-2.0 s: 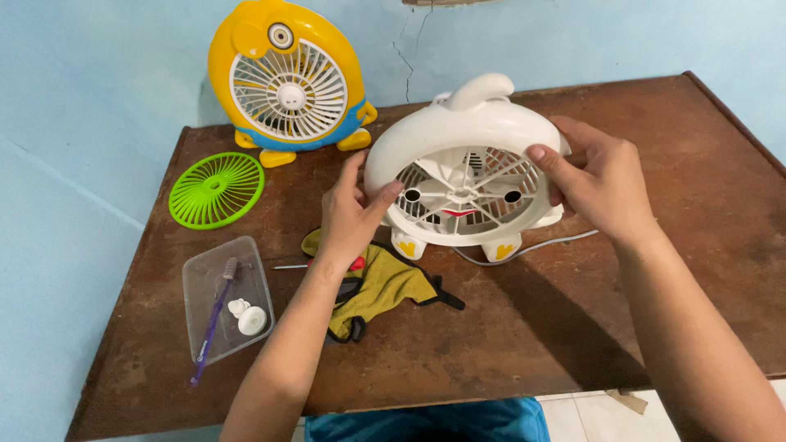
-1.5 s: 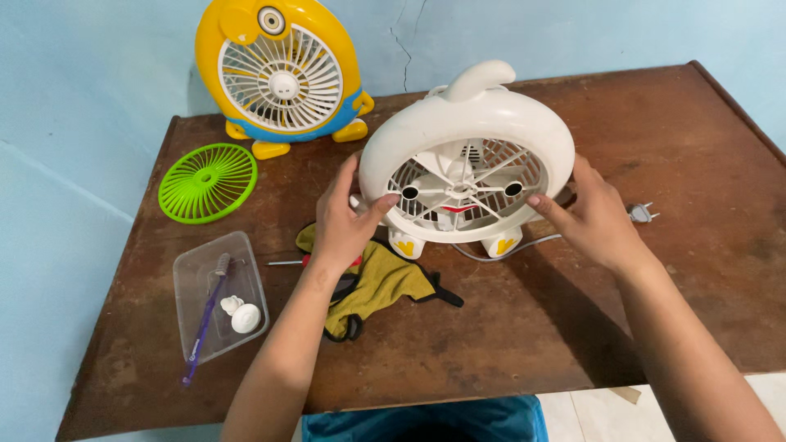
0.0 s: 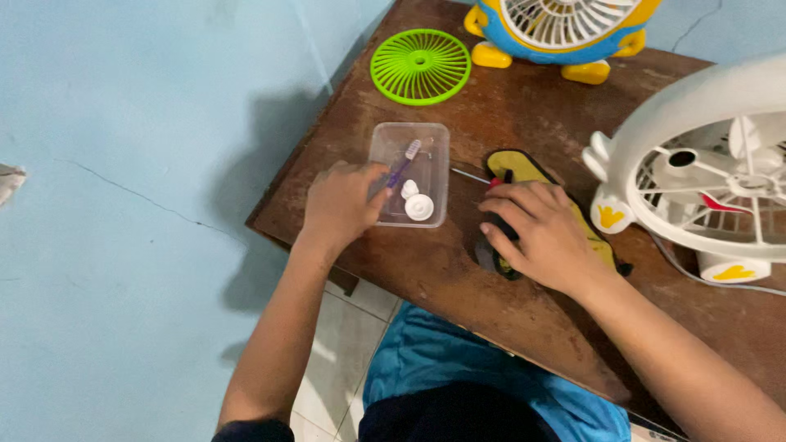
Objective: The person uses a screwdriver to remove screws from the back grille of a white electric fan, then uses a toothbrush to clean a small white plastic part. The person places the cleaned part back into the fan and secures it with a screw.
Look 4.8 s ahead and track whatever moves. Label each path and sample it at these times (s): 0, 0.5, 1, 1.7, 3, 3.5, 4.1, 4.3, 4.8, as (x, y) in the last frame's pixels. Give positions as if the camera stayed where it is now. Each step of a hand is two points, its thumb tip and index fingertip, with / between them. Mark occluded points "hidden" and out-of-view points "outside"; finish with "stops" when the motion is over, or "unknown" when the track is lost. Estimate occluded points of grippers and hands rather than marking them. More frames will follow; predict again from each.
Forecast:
purple toothbrush: (399, 169) (366, 155) (355, 129) (573, 184) (648, 212) (649, 204) (625, 216) (641, 214) (615, 220)
small white plastic knob piece: (410, 189) (410, 189) (416, 162) (532, 185) (603, 180) (590, 166) (596, 173) (583, 160) (590, 174)
left hand: (388, 192)/(384, 173) (358, 182)/(360, 156) (352, 166)/(351, 151) (549, 219)/(542, 211) (608, 197)/(609, 164) (594, 184)/(592, 157) (596, 197)/(603, 166) (590, 182)/(592, 155) (585, 181)/(595, 166)
right hand: (488, 230)/(485, 208) (411, 204)/(404, 184) (415, 164)/(412, 151) (546, 199)/(542, 186) (644, 226)/(644, 208) (641, 222)/(634, 212) (632, 230)/(628, 222) (641, 228)/(632, 225) (627, 235)/(623, 225)

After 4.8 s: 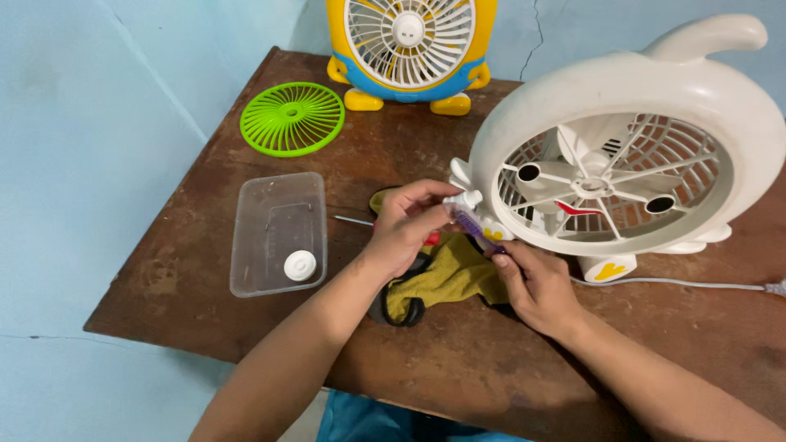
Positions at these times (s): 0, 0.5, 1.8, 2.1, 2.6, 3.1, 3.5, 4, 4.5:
purple toothbrush: (488, 242) (489, 232) (497, 235) (496, 232) (512, 218) (496, 231) (499, 231) (516, 227) (499, 240)
left hand: (450, 208)/(458, 193) (439, 203)/(456, 197) (453, 214)/(452, 190) (458, 215)/(454, 183) (442, 204)/(437, 199) (455, 211)/(455, 208) (462, 218)/(447, 206) (460, 228)/(458, 202) (444, 211)/(459, 200)
right hand: (504, 254)/(500, 245) (501, 251)/(498, 242) (512, 249)/(507, 238) (511, 245)/(504, 234) (519, 239)/(510, 233) (512, 247)/(503, 242) (514, 249)/(508, 241) (524, 249)/(517, 238) (516, 254)/(512, 241)

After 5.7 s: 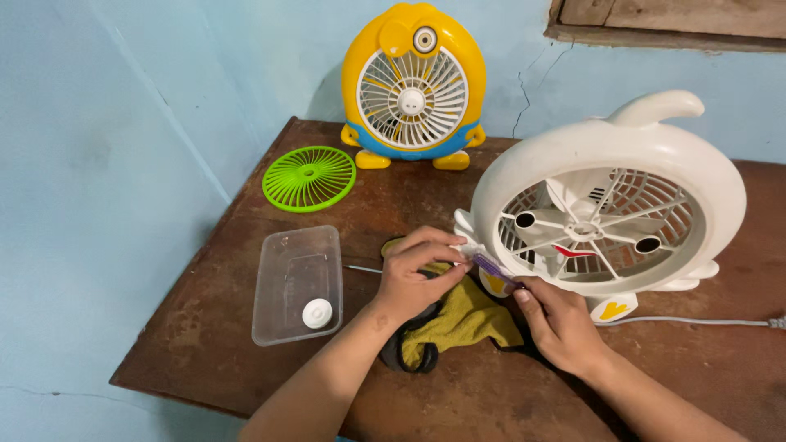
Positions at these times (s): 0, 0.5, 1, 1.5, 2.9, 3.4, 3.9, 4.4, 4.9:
purple toothbrush: (505, 277) (514, 268) (494, 285) (508, 271) (510, 280) (511, 279) (496, 282) (502, 271) (523, 260)
left hand: (464, 266)/(458, 258) (464, 267)/(457, 258) (464, 270)/(453, 262) (470, 270)/(449, 257) (457, 263)/(444, 258) (449, 250)/(458, 243) (450, 242)/(462, 240) (462, 257)/(465, 239) (460, 253)/(467, 240)

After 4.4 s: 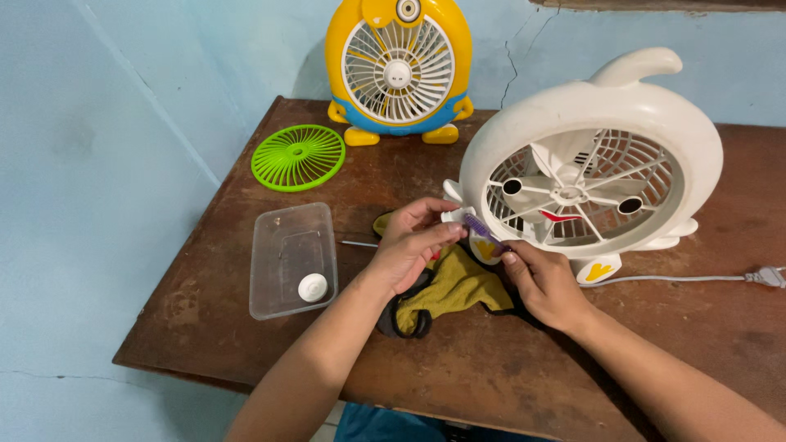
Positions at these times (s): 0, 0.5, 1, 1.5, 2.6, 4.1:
purple toothbrush: (494, 241) (514, 229) (489, 244) (500, 233) stops

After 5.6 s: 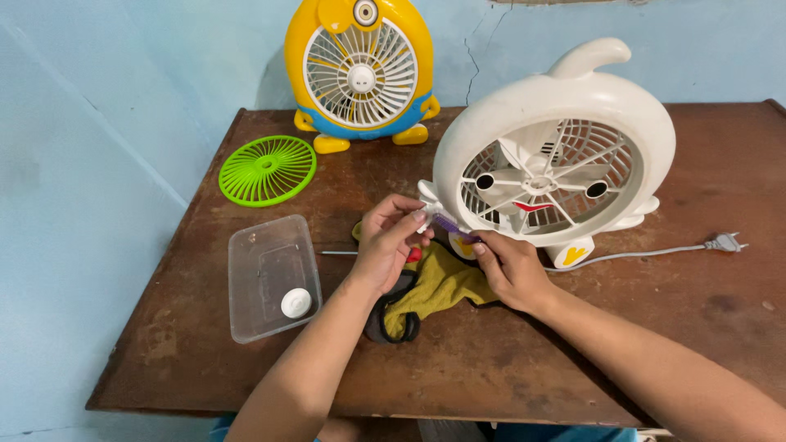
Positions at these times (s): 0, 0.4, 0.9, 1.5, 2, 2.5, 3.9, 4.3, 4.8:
purple toothbrush: (463, 235) (475, 220) (471, 229) (475, 221) (464, 231) (462, 224) (465, 233) (477, 227) (487, 217)
left hand: (421, 214)/(421, 208) (422, 215)/(424, 209) (419, 210)/(421, 204) (419, 211)/(422, 207) (420, 208)/(424, 202) (428, 215)/(420, 198) (437, 224)/(422, 201) (441, 222)/(420, 204) (436, 226)/(430, 204)
right hand: (478, 242)/(470, 236) (486, 235)/(478, 230) (484, 240)/(476, 234) (484, 237)/(476, 233) (482, 241)/(475, 232) (477, 237)/(471, 225) (483, 243)/(475, 234) (490, 239)/(482, 230) (497, 235)/(487, 231)

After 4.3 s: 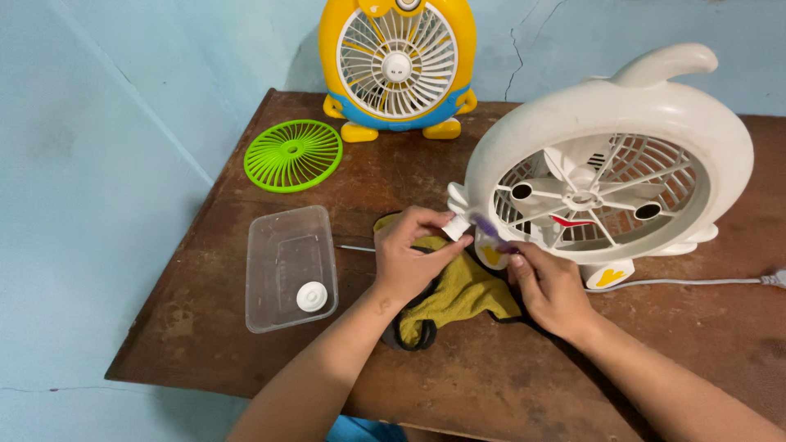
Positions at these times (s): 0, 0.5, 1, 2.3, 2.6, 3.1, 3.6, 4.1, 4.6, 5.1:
purple toothbrush: (502, 242) (514, 232) (506, 245) (493, 253) (507, 240) (492, 256) (502, 244) (505, 240) (495, 248) (504, 242)
small white plastic knob piece: (457, 226) (463, 221) (459, 227) (454, 228) (459, 228) (465, 227) (459, 226) (455, 219) (461, 223) (450, 210)
left hand: (466, 237)/(446, 218) (460, 241)/(456, 217) (445, 222)/(450, 215) (462, 234)/(453, 220) (467, 238)/(454, 226) (464, 242)/(451, 228) (464, 239)/(454, 212) (445, 223)/(455, 206) (459, 231)/(469, 211) (454, 226)/(455, 196)

